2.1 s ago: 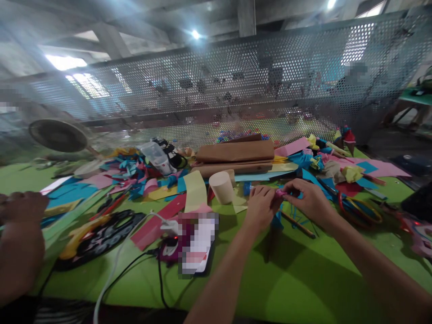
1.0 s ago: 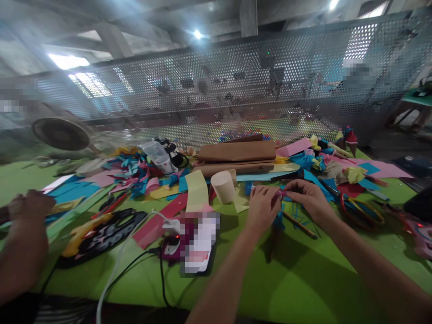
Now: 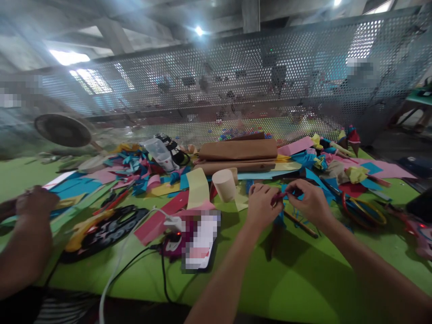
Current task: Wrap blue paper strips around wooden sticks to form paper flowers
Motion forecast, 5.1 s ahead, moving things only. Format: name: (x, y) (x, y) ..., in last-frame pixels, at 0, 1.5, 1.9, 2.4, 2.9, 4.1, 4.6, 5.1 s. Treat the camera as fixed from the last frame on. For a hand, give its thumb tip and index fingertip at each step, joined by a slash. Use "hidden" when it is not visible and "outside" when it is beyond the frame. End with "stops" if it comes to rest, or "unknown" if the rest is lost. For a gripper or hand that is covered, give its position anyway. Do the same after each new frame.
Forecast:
left hand: (279, 200)/(280, 197) (280, 191)/(285, 194) (283, 194)/(285, 196) (283, 192)/(285, 195) (284, 193)/(282, 193) (297, 190)/(317, 184) (286, 188)/(302, 180) (284, 188)/(298, 181)
right hand: (290, 194)/(287, 193) (283, 192)/(286, 190) (282, 198)/(279, 188) (283, 196)/(282, 194) (289, 188)/(284, 180) (288, 201)/(286, 169) (277, 208)/(276, 176) (273, 208)/(269, 181)

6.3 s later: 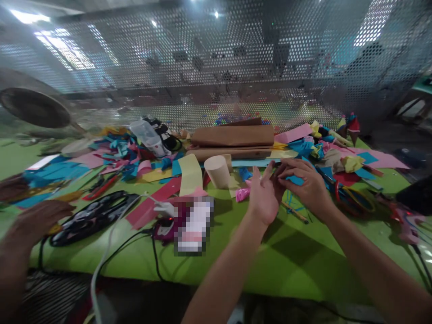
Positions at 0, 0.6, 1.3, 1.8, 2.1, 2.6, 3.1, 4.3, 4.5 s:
blue paper flower with brown cone stem: hidden (271, 213) (270, 193) stops
small pink ball: (277, 176) (292, 168) (288, 174) (284, 176) stops
left hand: (257, 163)/(281, 161) (281, 215)/(266, 205) (282, 199)/(273, 187) stops
right hand: (281, 179)/(280, 177) (294, 170)/(293, 167) (291, 174)/(289, 171) (286, 177)/(285, 174) (285, 177)/(285, 174) (284, 178)/(284, 175) (284, 178)/(283, 175) stops

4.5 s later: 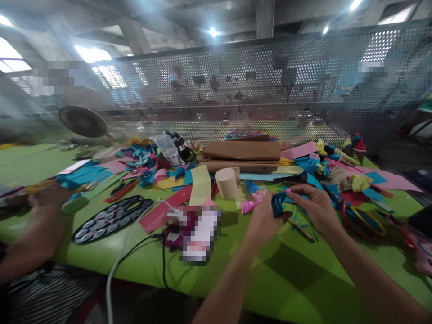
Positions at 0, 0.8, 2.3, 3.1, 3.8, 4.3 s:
left hand: (289, 215)/(278, 199) (301, 223)/(286, 201) (293, 217)/(283, 197) (298, 220)/(285, 198) (297, 222)/(289, 200) (295, 216)/(284, 197)
right hand: (287, 193)/(287, 192) (289, 200)/(289, 193) (288, 193)/(288, 191) (290, 193)/(288, 188) (293, 191)/(288, 189) (293, 189)/(290, 184)

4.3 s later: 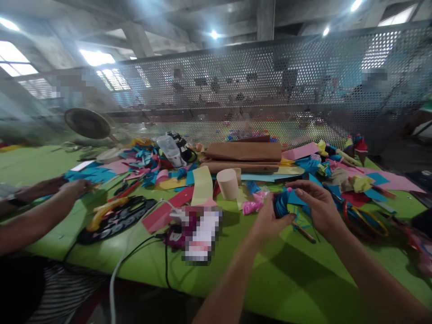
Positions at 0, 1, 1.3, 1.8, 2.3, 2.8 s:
blue paper flower with brown cone stem: (281, 206) (281, 206) (281, 206) (283, 208) (281, 209) (279, 216)
left hand: (297, 216)/(285, 197) (292, 214)/(284, 196) (296, 216)/(284, 198) (301, 220)/(288, 198) (289, 210)/(288, 200) (290, 228)/(283, 206)
right hand: (295, 190)/(291, 185) (292, 193)/(290, 187) (291, 193)/(289, 187) (292, 193)/(290, 189) (296, 189)/(289, 184) (311, 177)/(300, 177)

